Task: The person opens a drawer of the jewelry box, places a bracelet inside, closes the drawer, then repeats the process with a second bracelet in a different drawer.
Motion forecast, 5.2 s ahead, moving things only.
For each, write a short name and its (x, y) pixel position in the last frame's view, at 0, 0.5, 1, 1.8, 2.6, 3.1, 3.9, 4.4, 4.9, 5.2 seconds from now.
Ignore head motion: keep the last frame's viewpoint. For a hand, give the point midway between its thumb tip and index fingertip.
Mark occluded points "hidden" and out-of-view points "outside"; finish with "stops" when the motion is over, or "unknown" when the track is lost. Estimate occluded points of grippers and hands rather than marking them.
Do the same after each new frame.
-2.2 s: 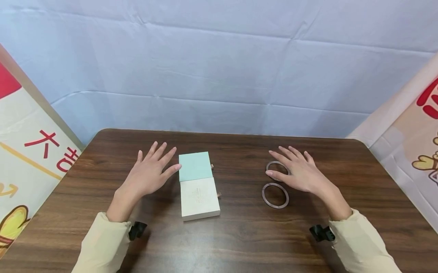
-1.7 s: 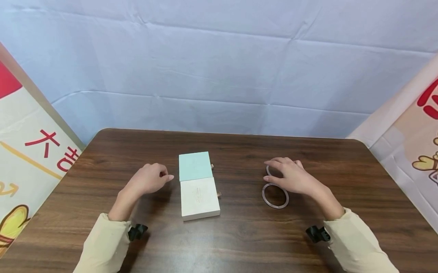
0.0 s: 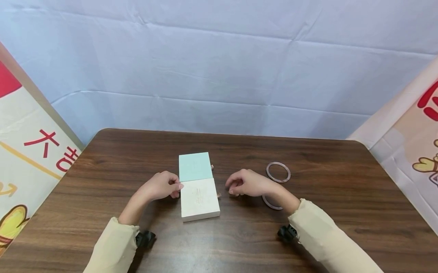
tan jewelry box drawer with black lining: hidden hidden hidden (220, 195) (226, 194) (228, 194) (231, 193) stops
right hand: (234, 190) (225, 193) (225, 194) (233, 193) (244, 192) (249, 190) (253, 188) (256, 188) (258, 186) (263, 181)

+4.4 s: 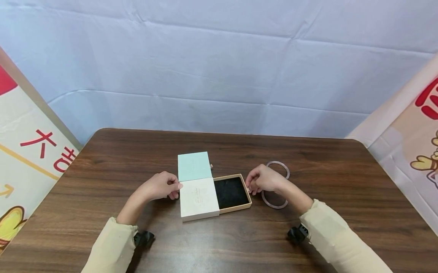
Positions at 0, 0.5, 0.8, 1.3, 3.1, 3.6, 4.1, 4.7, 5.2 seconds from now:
pale lilac bangle bracelet: (274, 196) (274, 196) (274, 196) (274, 196) (272, 196) (270, 191) (266, 183) (256, 182) (251, 183)
right hand: (255, 187) (257, 185) (262, 180) (279, 178) (284, 187) (283, 182) (280, 175) (270, 173) (265, 175)

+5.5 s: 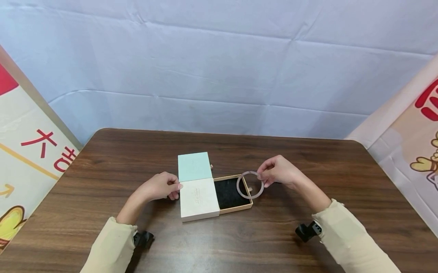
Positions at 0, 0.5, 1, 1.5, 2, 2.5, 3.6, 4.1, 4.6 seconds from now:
pale lilac bangle bracelet: (250, 185) (248, 187) (246, 188) (242, 189) (239, 190) (237, 191) (232, 194) stops
right hand: (264, 176) (261, 177) (259, 178) (257, 180) (254, 181) (253, 182) (250, 183) (255, 183) (256, 186)

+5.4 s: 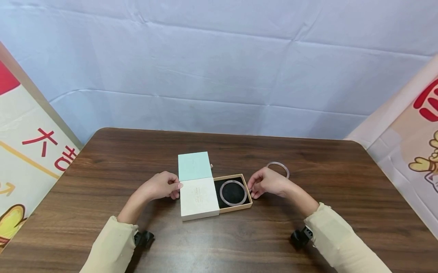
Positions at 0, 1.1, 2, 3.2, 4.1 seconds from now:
right hand: (256, 190) (254, 190) (253, 191) (250, 191) (244, 191)

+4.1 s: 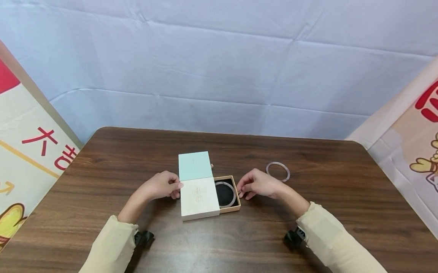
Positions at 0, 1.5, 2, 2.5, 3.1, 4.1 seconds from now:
right hand: (245, 191) (233, 192) (228, 194) (226, 194) (227, 193) (244, 190)

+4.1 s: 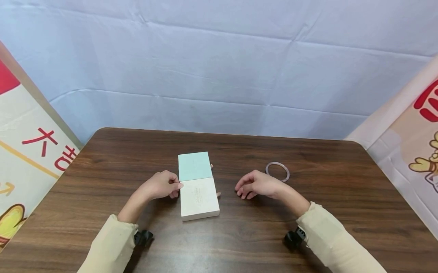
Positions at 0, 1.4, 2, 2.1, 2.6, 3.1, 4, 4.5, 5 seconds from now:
left hand: (185, 189) (183, 168) stops

